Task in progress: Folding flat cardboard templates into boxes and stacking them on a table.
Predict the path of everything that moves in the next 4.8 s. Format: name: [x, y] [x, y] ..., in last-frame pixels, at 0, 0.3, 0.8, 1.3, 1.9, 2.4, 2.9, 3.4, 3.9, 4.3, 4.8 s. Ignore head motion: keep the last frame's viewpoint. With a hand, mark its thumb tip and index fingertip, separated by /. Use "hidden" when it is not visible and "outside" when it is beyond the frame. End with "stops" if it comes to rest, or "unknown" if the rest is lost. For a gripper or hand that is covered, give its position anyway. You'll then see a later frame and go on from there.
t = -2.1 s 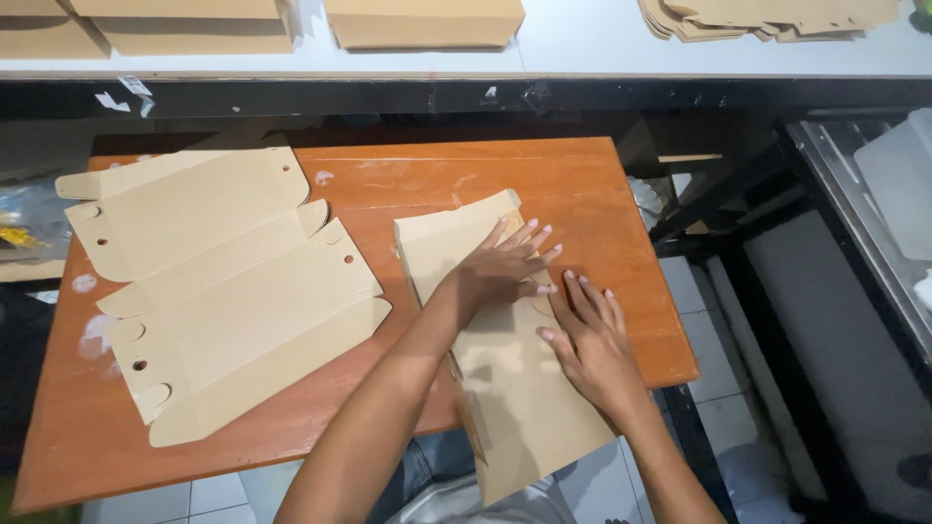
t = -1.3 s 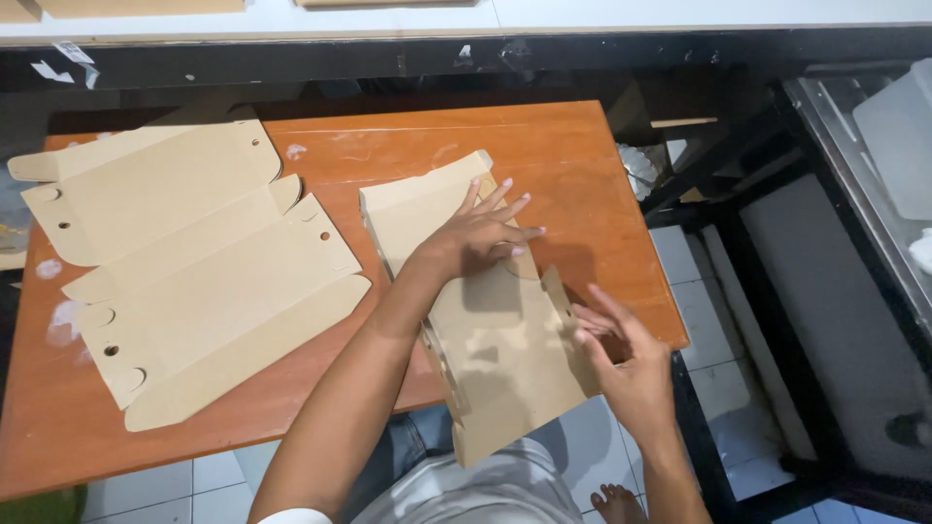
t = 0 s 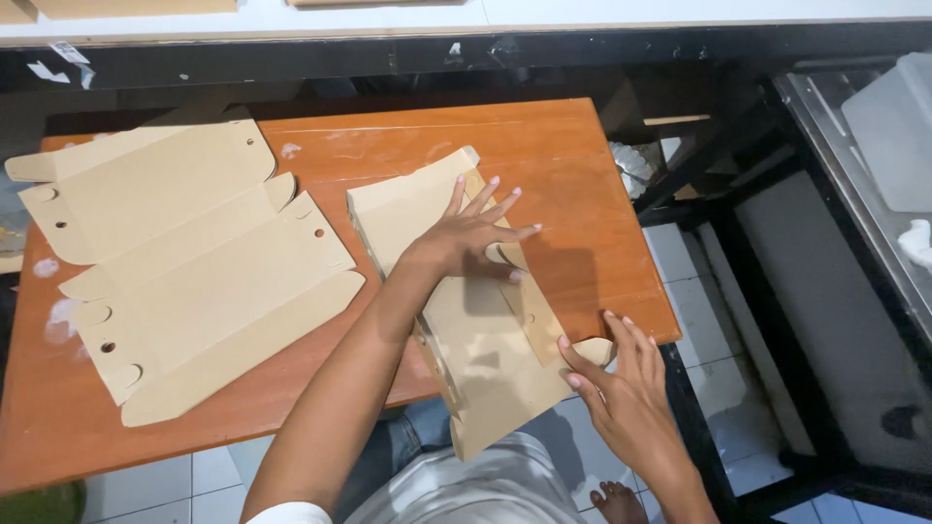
brown cardboard box template: [466, 303] [472, 300] [465, 300] [478, 305] [468, 297] [476, 296] [478, 296] [473, 296] [464, 291] [457, 280] [443, 273]
left hand: [520, 279]/[540, 231] [523, 279]/[541, 230] [522, 279]/[539, 229] [434, 343]/[418, 300] [406, 390]/[396, 373] [433, 390]/[421, 391] [434, 393]/[411, 371] [438, 400]/[414, 386] [436, 389]/[430, 403] [422, 366]/[401, 360] [543, 380]/[517, 390]
right hand: [575, 374]/[555, 350] [580, 391]/[599, 348] [577, 372]/[567, 368] [546, 434]/[578, 401] [454, 446]/[444, 416] [457, 419]/[445, 372] [454, 418]/[445, 368] [459, 413]/[446, 374] [437, 410]/[423, 376] [544, 340]/[557, 323] [547, 330]/[547, 313]

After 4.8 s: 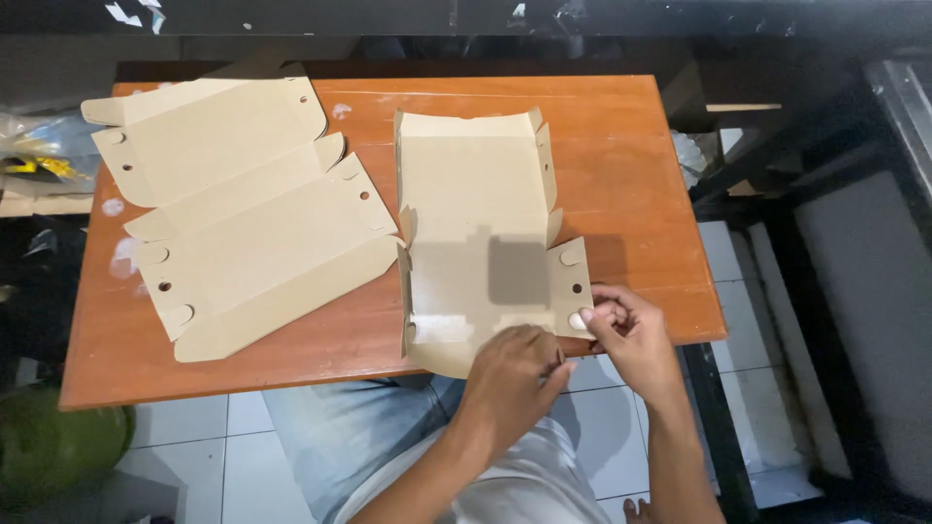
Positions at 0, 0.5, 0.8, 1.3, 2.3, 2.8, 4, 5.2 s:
brown cardboard box template: [481, 245] [496, 238] [499, 240] [493, 239] [480, 238] [488, 234] [573, 314] [498, 302]
left hand: [574, 362]/[546, 369] [562, 342]/[539, 361] [558, 345]/[536, 364] [543, 344]/[559, 344] [541, 343]/[551, 328] [426, 289]/[401, 269] [451, 303]/[454, 319] [388, 283]/[366, 307]
right hand: [582, 313]/[583, 296] [563, 342]/[579, 308] [562, 343]/[579, 310] [556, 358]/[569, 314] [554, 341]/[558, 314] [563, 299]/[566, 261] [464, 307]/[494, 284] [549, 305]/[579, 324]

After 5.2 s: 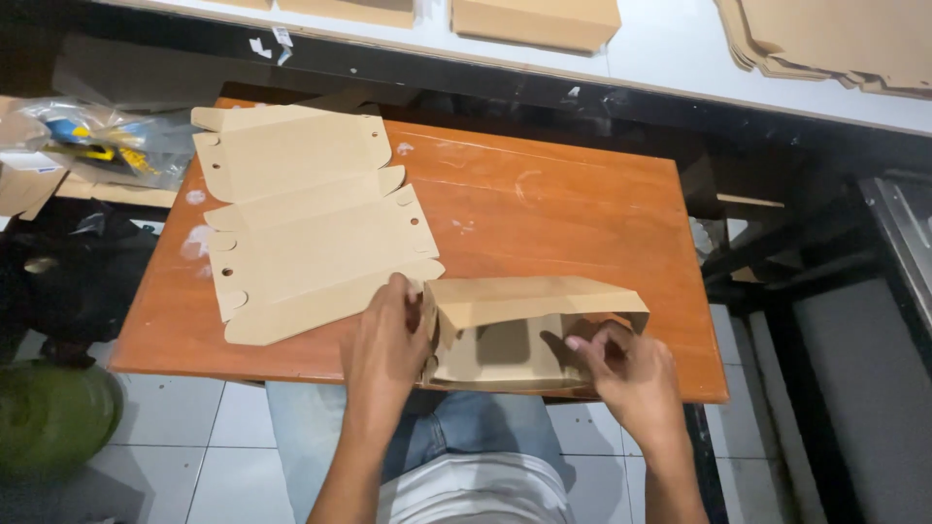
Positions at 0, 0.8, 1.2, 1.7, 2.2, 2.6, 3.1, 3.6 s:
brown cardboard box template: [524, 329] [442, 288] [445, 321] [449, 346] [456, 342] [453, 348] [448, 360] [447, 355]
left hand: [429, 297]/[404, 316] [549, 303]/[523, 298] [538, 332]/[539, 334] [561, 354]/[520, 365] [551, 343]/[525, 350] [546, 343]/[520, 364] [525, 365]/[515, 368] [554, 351]/[548, 343]
right hand: [570, 339]/[595, 361] [556, 386]/[541, 335] [561, 346]/[566, 316] [570, 342]/[584, 334] [568, 340]/[583, 334] [571, 344]/[585, 337] [567, 348]/[577, 336] [560, 349]/[558, 344]

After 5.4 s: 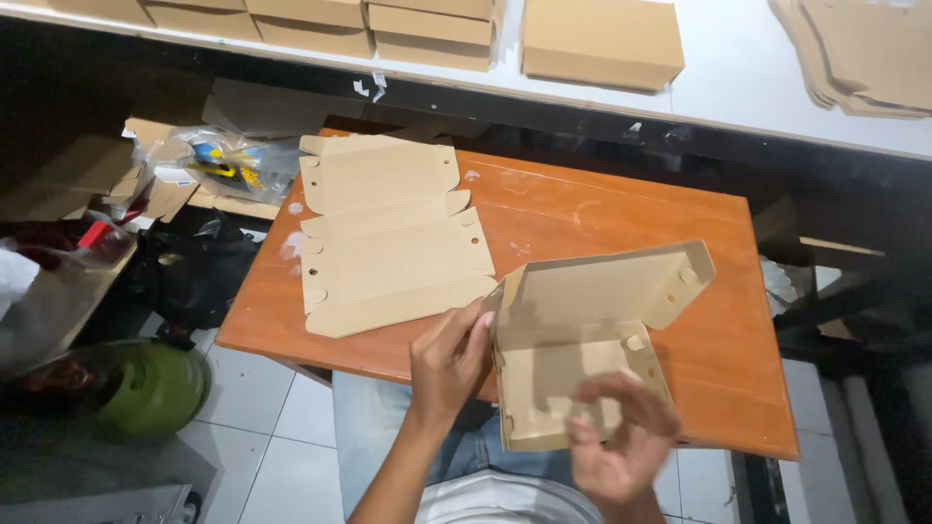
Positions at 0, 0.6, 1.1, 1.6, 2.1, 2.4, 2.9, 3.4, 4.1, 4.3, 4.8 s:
brown cardboard box template: [582, 338] [613, 346] [622, 349] [609, 344] [613, 352] [615, 348] [613, 342] [581, 343] [529, 357] [543, 348] [512, 340]
left hand: [484, 316]/[491, 300] [504, 329]/[507, 313] [513, 322]/[515, 309] [513, 327]/[513, 330] [524, 344]/[520, 348] [529, 351]/[524, 354] [541, 356]/[520, 333] [476, 312]/[482, 302] [429, 283]/[439, 273] [474, 314]/[457, 289] [587, 349]/[590, 354]
right hand: [630, 406]/[635, 386] [538, 325]/[567, 290] [538, 319]/[541, 324] [537, 336]/[531, 342] [554, 334]/[543, 343] [554, 339]/[553, 349] [534, 352]/[538, 337] [542, 361]/[530, 329] [619, 368]/[697, 347] [639, 349]/[657, 376] [617, 366]/[621, 348]

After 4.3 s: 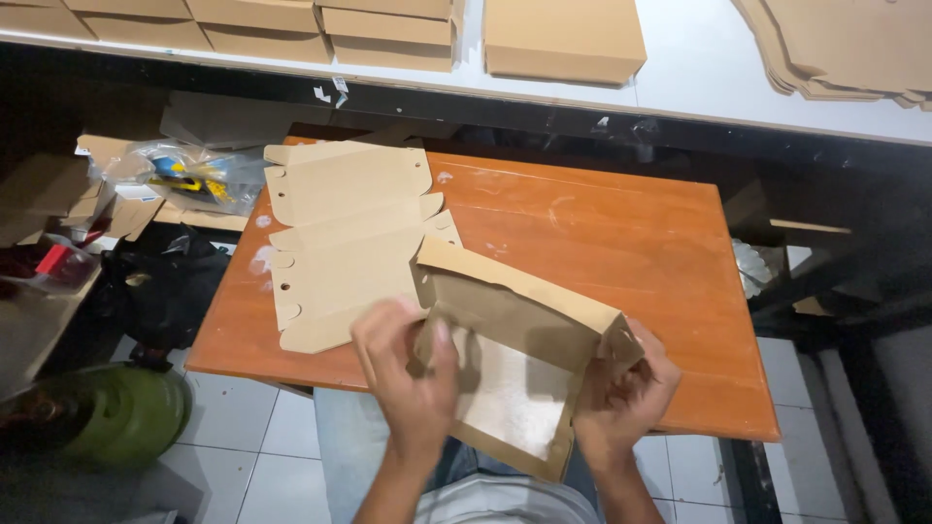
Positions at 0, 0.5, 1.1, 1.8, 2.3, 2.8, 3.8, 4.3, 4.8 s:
brown cardboard box template: [517, 354] [486, 347] [485, 354] [479, 354] [491, 358] [533, 350] [513, 367] [551, 375] [547, 354]
left hand: [444, 325]/[425, 301] [562, 351]/[565, 356] [557, 354]/[564, 365] [555, 356]/[548, 364] [550, 366]/[577, 368] [467, 368]/[480, 357] [408, 378]/[448, 335] [465, 434]/[464, 343] [466, 354]/[446, 305]
right hand: [613, 346]/[632, 372] [591, 366]/[595, 348] [607, 367]/[592, 360] [581, 386]/[577, 374] [582, 375]/[584, 370] [588, 347]/[629, 297] [568, 375]/[575, 316] [629, 329]/[588, 313] [623, 327]/[594, 322]

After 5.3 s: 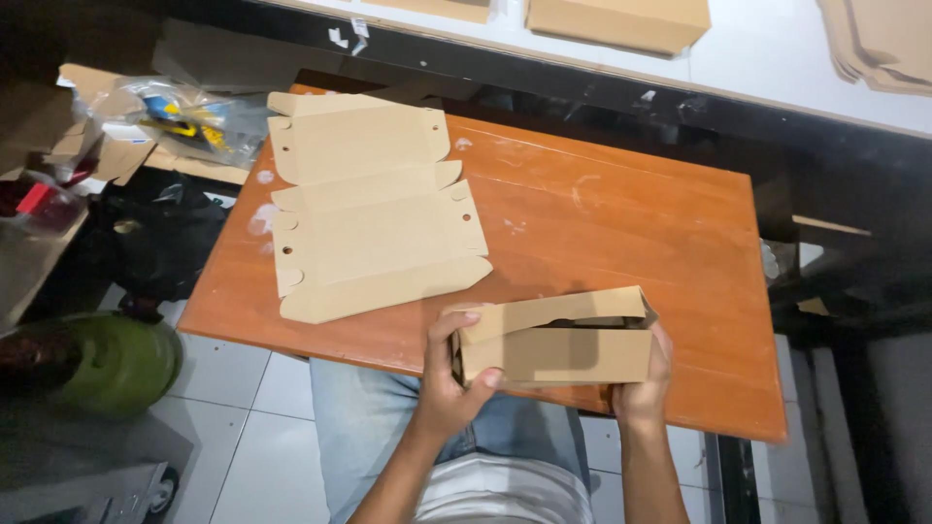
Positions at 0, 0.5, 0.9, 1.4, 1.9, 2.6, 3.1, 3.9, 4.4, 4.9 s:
brown cardboard box template: [553, 338] [550, 345] [554, 341] [562, 355] [559, 343] [730, 10] outside outside outside outside
left hand: [497, 367]/[473, 317] [475, 343]/[468, 310] [488, 342]/[476, 284] [507, 367]/[496, 299] [478, 341]/[474, 291] [407, 294]/[387, 254] [422, 300]/[400, 259] [420, 299]/[400, 261] [410, 300]/[399, 265] [378, 278]/[389, 263]
right hand: [638, 322]/[619, 314] [682, 327]/[616, 338] [623, 343]/[623, 283] [653, 329]/[617, 292] [641, 342]/[635, 291] [789, 98]/[818, 9] [692, 12]/outside [651, 34]/outside [599, 152]/[650, 104] [450, 288]/[443, 259]

